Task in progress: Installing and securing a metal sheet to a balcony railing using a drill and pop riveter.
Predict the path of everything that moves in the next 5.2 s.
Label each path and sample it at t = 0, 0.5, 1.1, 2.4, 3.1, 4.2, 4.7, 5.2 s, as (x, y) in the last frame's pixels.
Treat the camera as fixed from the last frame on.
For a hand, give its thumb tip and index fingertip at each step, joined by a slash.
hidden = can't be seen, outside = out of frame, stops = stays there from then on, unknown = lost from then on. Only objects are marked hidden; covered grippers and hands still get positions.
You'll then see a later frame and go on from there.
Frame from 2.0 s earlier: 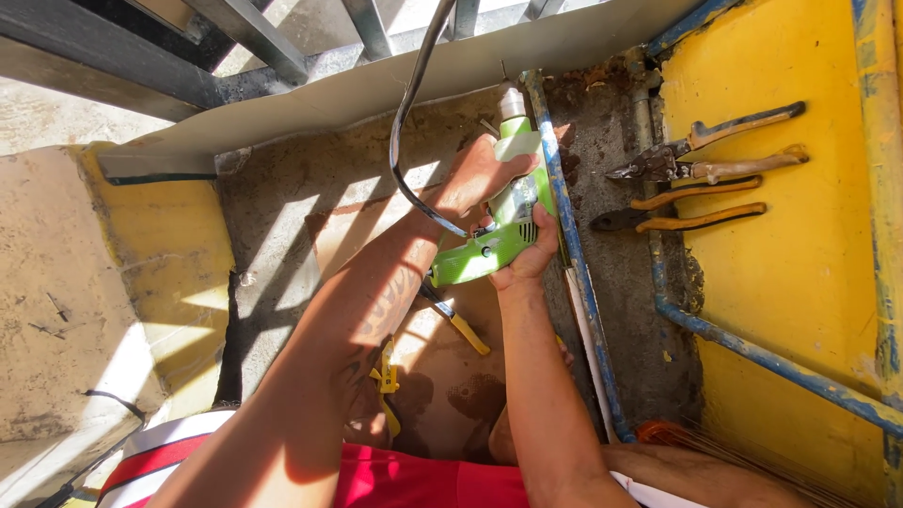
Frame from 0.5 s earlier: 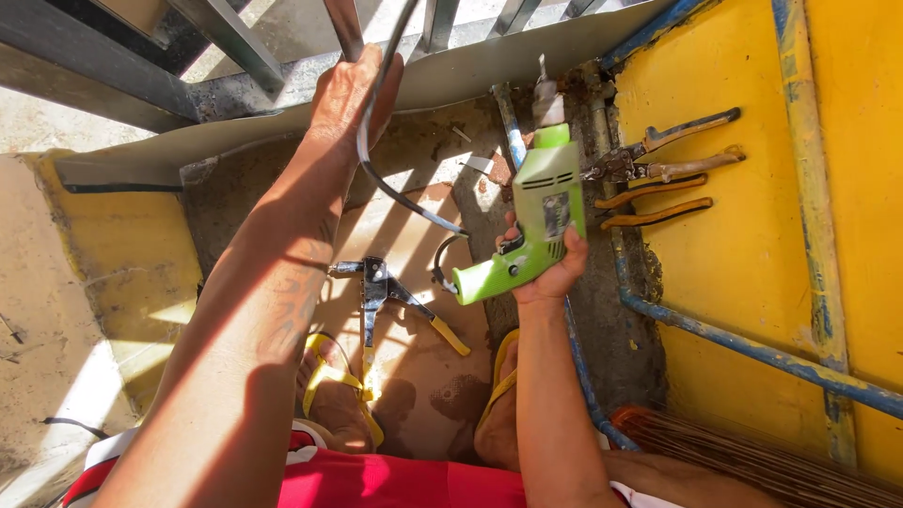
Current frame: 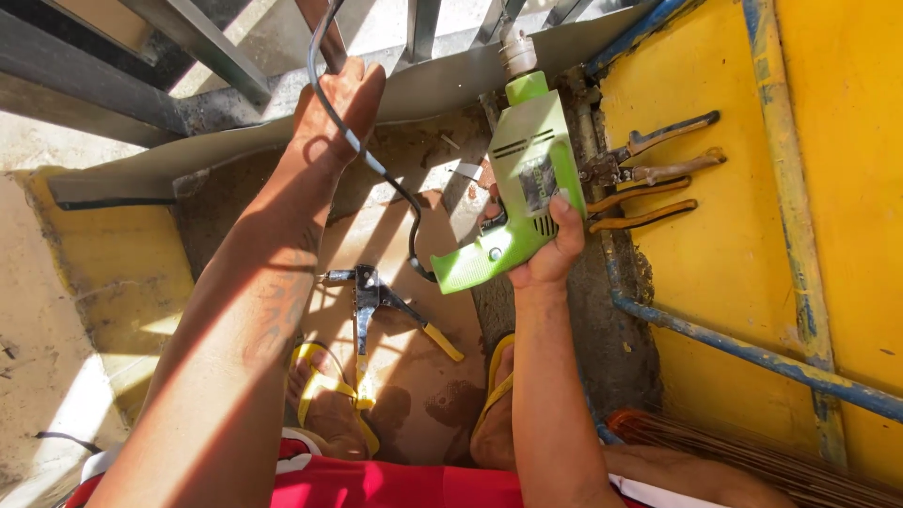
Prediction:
green electric drill: (525, 190) (475, 205) (363, 215) (390, 234) (448, 219) (446, 218) (446, 215) (453, 217)
gray metal sheet: (360, 106) (339, 127) (316, 123) (360, 113) (339, 116) (332, 119) (330, 122) (343, 123)
left hand: (364, 90)/(370, 84) (341, 85)/(337, 82) (207, 142)/(189, 122) (222, 154)/(217, 148) (247, 135)/(230, 135) (274, 137)/(255, 122) (370, 95)/(375, 78) (371, 91)/(376, 82)
right hand: (556, 192)/(519, 162) (503, 213)/(474, 172) (388, 229)/(364, 190) (423, 239)/(390, 221) (469, 213)/(448, 199) (472, 208)/(442, 204) (475, 207)/(444, 203) (481, 212)/(447, 207)

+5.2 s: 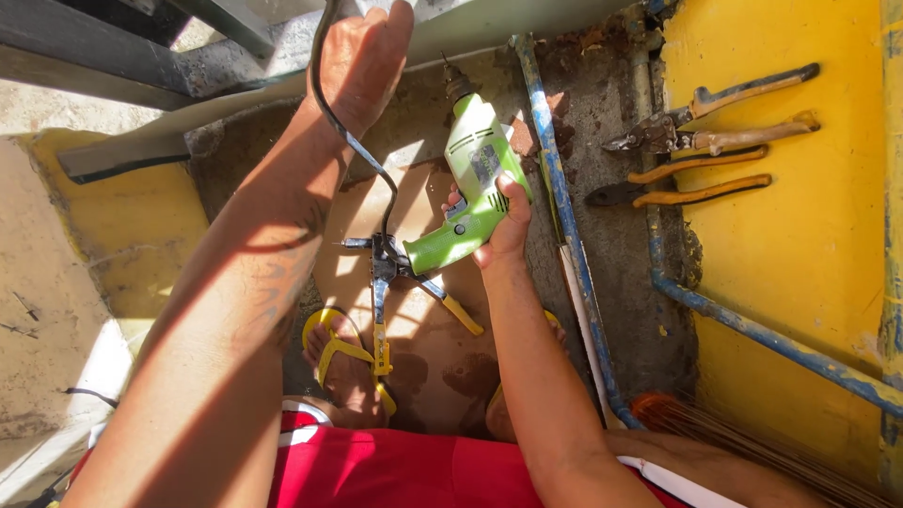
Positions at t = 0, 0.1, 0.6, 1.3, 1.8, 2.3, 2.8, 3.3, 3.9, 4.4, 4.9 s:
green electric drill: (476, 183) (476, 186) (533, 187) (527, 165) (528, 167) (522, 162) (486, 183) (486, 182) (498, 225) (435, 249) (435, 249)
gray metal sheet: (353, 71) (344, 72) (342, 74) (355, 73) (351, 75) (351, 68) (349, 69) (354, 70) (348, 56) (319, 57) (323, 59)
left hand: (385, 32)/(390, 20) (384, 26)/(391, 8) (396, 39)/(389, 47) (404, 53)/(406, 46) (412, 43)/(408, 51) (412, 37)/(413, 37) (395, 34)/(399, 33) (396, 31)/(401, 19) (379, 16)/outside (367, 3)/outside (356, 14)/(357, 9)
right hand: (507, 178)/(469, 171) (508, 182)/(472, 174) (561, 182)/(532, 168) (565, 164)/(537, 146) (567, 165)/(536, 146) (568, 170)/(537, 152) (540, 184)/(504, 169) (528, 178)/(495, 168) (532, 213)/(502, 207) (519, 211)/(545, 219) (720, 126)/(686, 83)

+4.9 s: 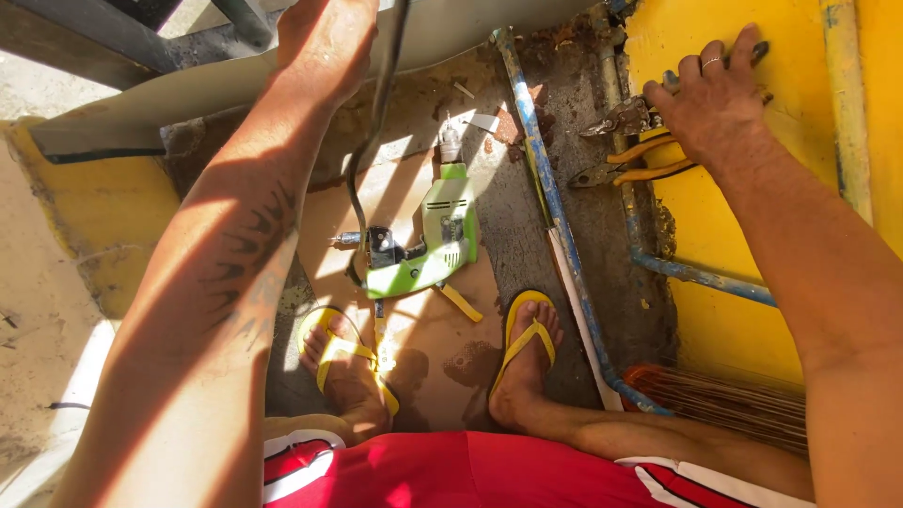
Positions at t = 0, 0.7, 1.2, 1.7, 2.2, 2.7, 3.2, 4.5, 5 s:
gray metal sheet: (325, 65) (360, 87) (358, 116) (357, 120) (356, 118) (354, 116) (354, 117) (368, 116) (366, 97)
rusty tin snips: (663, 102) (572, 108) (526, 137) (539, 126) (580, 120) (534, 121) (509, 122) (516, 124) (522, 126)
orange-handled pliers: (649, 164) (606, 83) (574, 104) stops
left hand: (356, 22)/(356, 18) (373, 26)/(358, 26) (373, 30)/(360, 21) (367, 37)/(357, 30) (375, 42)/(368, 23) (368, 36)/(356, 28) (374, 49)/(364, 30) (382, 64)/(349, 57) (397, 56)/(386, 42)
right hand: (688, 116)/(655, 79) (529, 140)/(524, 121) (510, 137)/(495, 159) (514, 136)/(511, 152) (559, 132)/(565, 144) (518, 143)/(531, 152) (498, 145)/(487, 152) (511, 142)/(490, 137) (516, 155)/(505, 155)

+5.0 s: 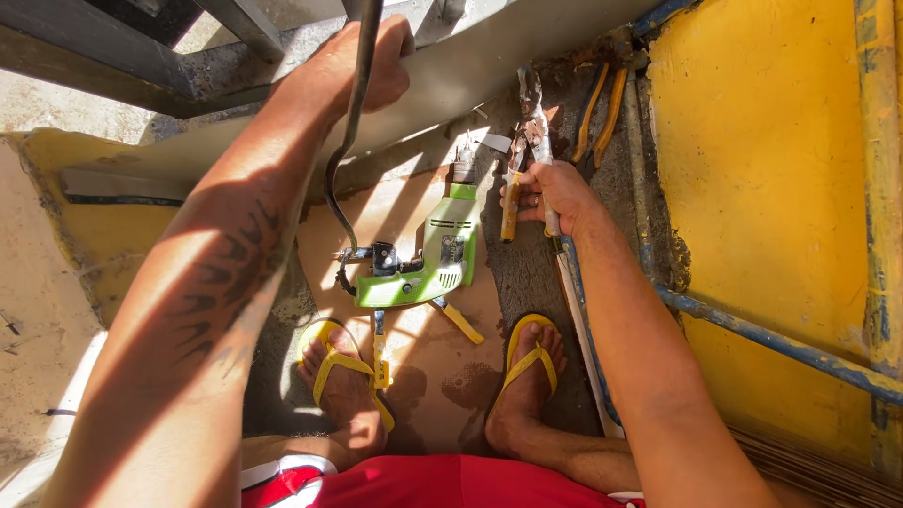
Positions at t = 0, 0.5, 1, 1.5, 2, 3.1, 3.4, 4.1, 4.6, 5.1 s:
green electric drill: (443, 251) (443, 251) (443, 251) (443, 251) (410, 321) (433, 305) stops
gray metal sheet: (374, 116) (370, 132) (366, 139) (349, 134) (350, 161) (377, 180) (377, 177) (372, 174) (353, 160) (364, 160)
rusty tin snips: (531, 152) (536, 180) (430, 367) (425, 325) (425, 325) (404, 389) (410, 383) (549, 180) (485, 190) (473, 192)
left hand: (407, 77)/(397, 62) (418, 80)/(394, 72) (394, 92)/(386, 87) (342, 109)/(334, 95) (346, 102)/(332, 66) (360, 133)/(351, 107) (359, 129)/(349, 117) (350, 125)/(312, 126) (320, 113)/(290, 112) (328, 106)/(314, 106)
right hand: (525, 178)/(513, 177) (529, 210)/(516, 200) (447, 400)/(438, 363) (386, 290)/(391, 252) (375, 392)/(363, 345) (411, 442)/(431, 349) (440, 434)/(436, 357) (531, 205)/(536, 199) (493, 218)/(472, 206) (460, 225)/(455, 207)

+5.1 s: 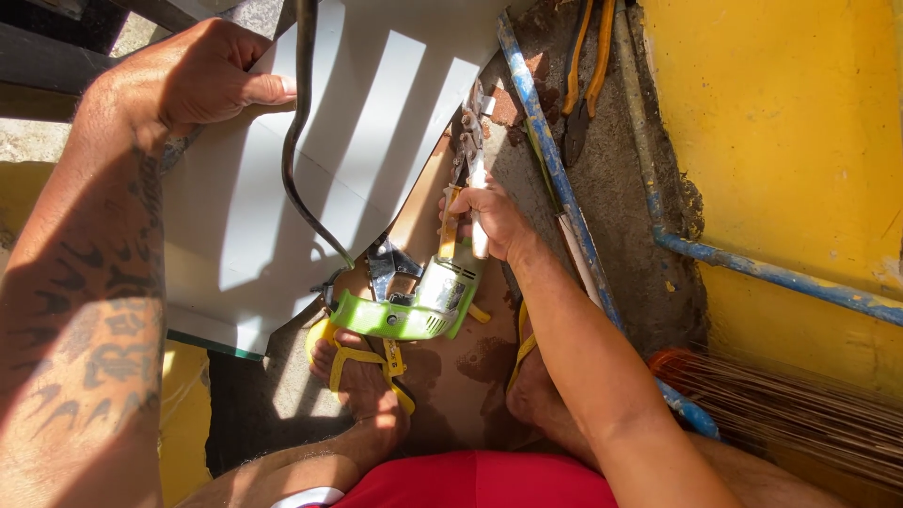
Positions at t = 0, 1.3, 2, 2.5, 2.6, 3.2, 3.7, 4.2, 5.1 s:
gray metal sheet: (346, 148) (331, 114) (361, 131) (364, 129) (367, 126) (365, 145) (370, 144) (344, 145) (362, 152)
rusty tin snips: (468, 167) (480, 146) (492, 105) (506, 109) (517, 109) (494, 120) (493, 115) (485, 107) (568, 99)
left hand: (295, 96)/(282, 98) (294, 80)/(275, 85) (304, 81)/(273, 100) (297, 76)/(275, 69) (304, 75)/(280, 73) (304, 95)/(276, 120) (147, 101)/(123, 107) (435, 153)/(426, 112) (441, 156)/(451, 156)
right hand: (457, 204)/(451, 185) (446, 196)/(451, 167) (448, 120)/(466, 104) (455, 119)/(469, 106) (459, 119)/(482, 109) (457, 142)/(468, 119) (448, 137)/(475, 129) (450, 143)/(465, 120) (581, 137)/(551, 132)

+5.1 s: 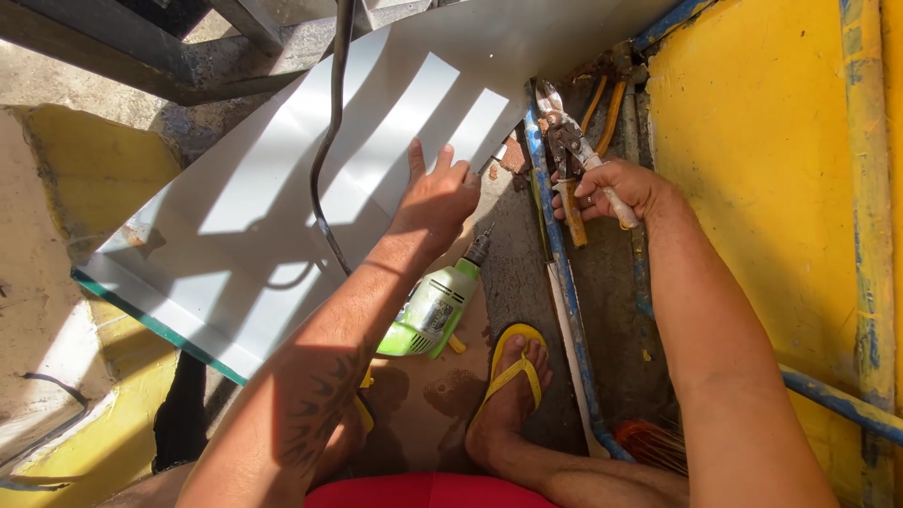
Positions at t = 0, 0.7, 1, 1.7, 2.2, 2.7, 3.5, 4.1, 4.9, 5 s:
rusty tin snips: (576, 155) (593, 155) (583, 141) (580, 130) (586, 135) (577, 144) (577, 145) (573, 154) (581, 140) (587, 133)
left hand: (447, 184)/(457, 186) (456, 206)/(480, 197) (457, 209)/(481, 198) (458, 205)/(478, 194) (460, 206)/(464, 203) (462, 204)/(464, 202) (461, 206)/(467, 200) (464, 207)/(464, 206) stops
right hand: (582, 192)/(555, 182) (610, 202)/(590, 178) (601, 188)/(582, 161) (602, 176)/(594, 140) (596, 179)/(603, 138) (580, 186)/(579, 172) (571, 183)/(573, 168) (570, 195)/(581, 159) (581, 179)/(588, 145) (591, 180)/(602, 144)

